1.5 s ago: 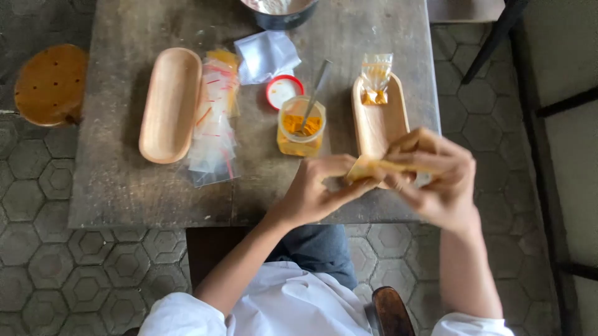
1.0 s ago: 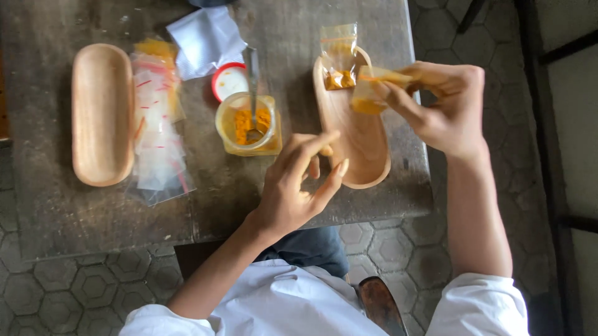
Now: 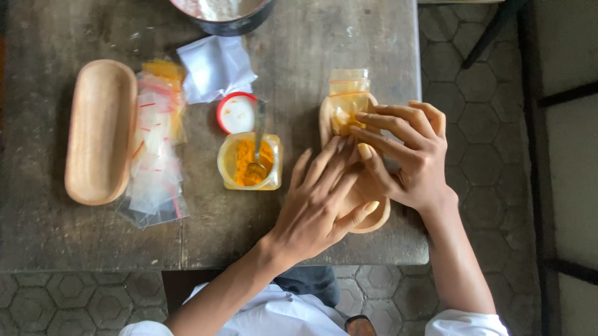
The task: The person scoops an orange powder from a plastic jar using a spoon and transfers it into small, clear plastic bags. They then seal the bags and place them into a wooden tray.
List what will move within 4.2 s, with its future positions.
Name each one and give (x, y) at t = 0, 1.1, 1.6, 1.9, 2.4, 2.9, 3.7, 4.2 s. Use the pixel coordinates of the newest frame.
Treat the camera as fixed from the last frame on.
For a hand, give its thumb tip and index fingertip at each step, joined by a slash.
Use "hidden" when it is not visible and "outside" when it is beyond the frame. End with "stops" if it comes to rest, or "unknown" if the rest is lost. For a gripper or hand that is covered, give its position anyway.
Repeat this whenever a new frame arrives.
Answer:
small yellow-stained zip bag: hidden hidden hidden hidden hidden (170, 123) (173, 200) (194, 227)
left hand: (373, 204)/(365, 157) (136, 151)/(110, 119) (160, 173)/(158, 140) (151, 169)/(151, 133) (156, 168)/(167, 128) (168, 171)/(168, 144) (114, 194)/(114, 204) (198, 225)/(206, 218)
right hand: (362, 145)/(352, 133) (173, 221)/(170, 205) (175, 144)/(184, 135) (171, 142)/(180, 144) (169, 148)/(173, 141) (177, 146)/(177, 124) (193, 216)/(191, 211) (230, 235)/(241, 215)

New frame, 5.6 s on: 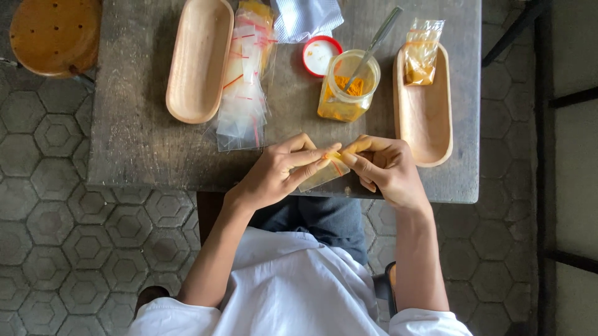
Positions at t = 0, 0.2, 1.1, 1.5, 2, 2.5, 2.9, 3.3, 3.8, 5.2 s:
small yellow-stained zip bag: (323, 171) (326, 172) (321, 151) (316, 153) (314, 159) (293, 150) (289, 152) (295, 161) (296, 162) (286, 160)
plastic jar of orange powder: (349, 87) (349, 87) (349, 87) (349, 87) (349, 87) (349, 87) (344, 114) (338, 148) stops
long metal spoon: (372, 49) (372, 49) (372, 49) (372, 49) (372, 49) (372, 49) (372, 49) (358, 125) (367, 140) (429, 123)
left hand: (324, 161)/(337, 152) (327, 165)/(340, 154) (335, 172)/(328, 132) (332, 168)/(327, 135) (331, 171)/(327, 140) (310, 160)/(302, 134) (304, 167)/(299, 135) (314, 181)/(310, 144) (315, 183)/(313, 145) (302, 178)/(297, 138)
right hand: (345, 156)/(345, 161) (344, 162)/(345, 168) (336, 144)/(335, 150) (328, 148)/(330, 155) (332, 146)/(333, 154) (346, 114)/(408, 49) (334, 137)/(374, 74) (349, 129)/(352, 91) (374, 125)/(370, 137) (476, 96)/(442, 118)

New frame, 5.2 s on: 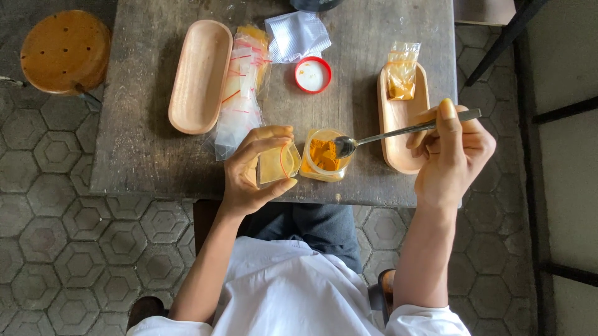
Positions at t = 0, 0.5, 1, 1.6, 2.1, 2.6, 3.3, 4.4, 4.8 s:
long metal spoon: (407, 130) (411, 129) (398, 138) (369, 148) (326, 173) (303, 192) (310, 185) (317, 182) (418, 162)
right hand: (445, 104)/(418, 124) (462, 106)/(439, 149) (448, 115)/(420, 139) (407, 126)/(387, 144) (351, 178)/(337, 171) (321, 224)/(309, 203) (335, 211)/(323, 193) (367, 215)/(351, 198) (485, 163)/(457, 163)

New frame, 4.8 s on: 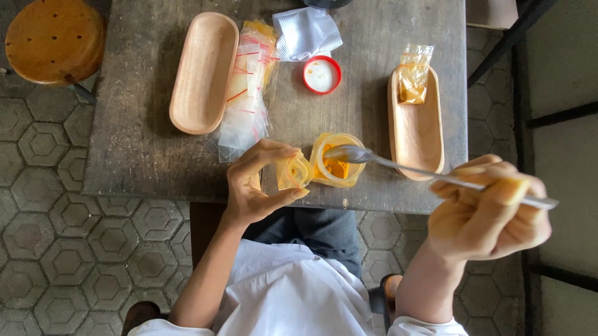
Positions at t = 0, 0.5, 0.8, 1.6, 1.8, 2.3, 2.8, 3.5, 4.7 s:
small yellow-stained zip bag: (293, 173) (301, 178) (303, 179) (304, 183) (305, 184) (307, 187) (309, 187) (307, 186) (298, 177)
long metal spoon: (439, 176) (394, 156) (371, 151) (363, 153) (362, 155) (362, 152) (359, 147) (396, 139) (430, 132)
left hand: (306, 189)/(295, 156) (312, 195)/(300, 161) (314, 195)/(302, 162) (314, 204)/(309, 165) (316, 206)/(311, 166) (317, 209)/(315, 169) (318, 212)/(315, 169) (318, 210)/(313, 169) (308, 195)/(300, 159)
right hand: (513, 183)/(480, 180) (406, 159)/(395, 160) (371, 143)/(376, 154) (369, 133)/(360, 160) (367, 136)/(361, 165) (369, 134)/(362, 163) (367, 129)/(359, 153) (430, 111)/(402, 133) (485, 108)/(463, 154)

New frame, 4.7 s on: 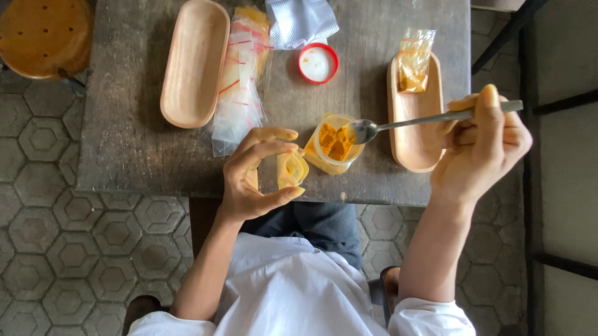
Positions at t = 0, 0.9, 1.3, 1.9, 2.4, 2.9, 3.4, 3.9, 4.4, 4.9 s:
small yellow-stained zip bag: (292, 169) (282, 166) (282, 165) (284, 164) (281, 163) (286, 164) (292, 169) (309, 187) stops
long metal spoon: (430, 119) (404, 142) (374, 165) (326, 203) (330, 207) (381, 186) (453, 149) (344, 129) (345, 124) (358, 126)
left hand: (302, 187)/(293, 150) (305, 181)/(287, 146) (305, 180)/(289, 148) (301, 178)/(287, 148) (297, 176)/(285, 147) (300, 177)/(289, 148) (305, 185)/(292, 153) (323, 202)/(320, 172) stops
right hand: (489, 93)/(465, 143) (465, 118)/(432, 134) (416, 152)/(394, 156) (343, 232)/(335, 206) (352, 253)/(339, 218) (440, 208)/(420, 201) (541, 155)/(493, 153) (336, 118)/(350, 130) (329, 119)/(361, 140) (360, 100)/(370, 140)

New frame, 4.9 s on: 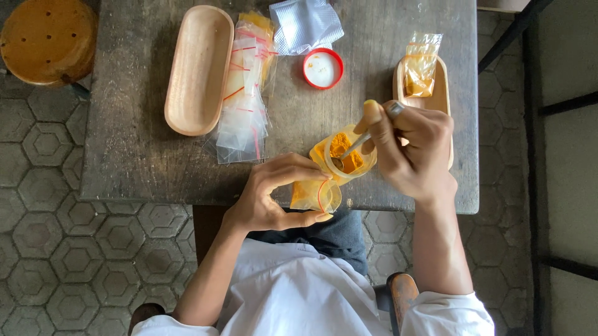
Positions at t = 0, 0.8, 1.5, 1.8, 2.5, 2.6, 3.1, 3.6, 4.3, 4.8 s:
small yellow-stained zip bag: (315, 195) (311, 196) (303, 185) (303, 184) (300, 183) (300, 183) (297, 183) (309, 195) (312, 193) (305, 189)
long metal spoon: (366, 136) (423, 124) (446, 131) (458, 132) (455, 141) (453, 144) (444, 150) (423, 146) (419, 142) (453, 142)
left hand: (329, 216)/(327, 178) (324, 217)/(322, 181) (315, 203)/(305, 170) (314, 200)/(305, 169) (315, 200)/(303, 166) (316, 201)/(302, 165) (317, 202)/(302, 165) (321, 218)/(315, 179) (323, 215)/(317, 178) (317, 207)/(308, 173)
right hand: (369, 110)/(379, 150) (465, 86)/(437, 132) (511, 104)/(468, 125) (528, 104)/(484, 120) (523, 118)/(482, 132) (519, 121)/(480, 135) (507, 127)/(472, 143) (465, 125)/(438, 142) (464, 114)/(442, 157) (519, 121)/(474, 133)

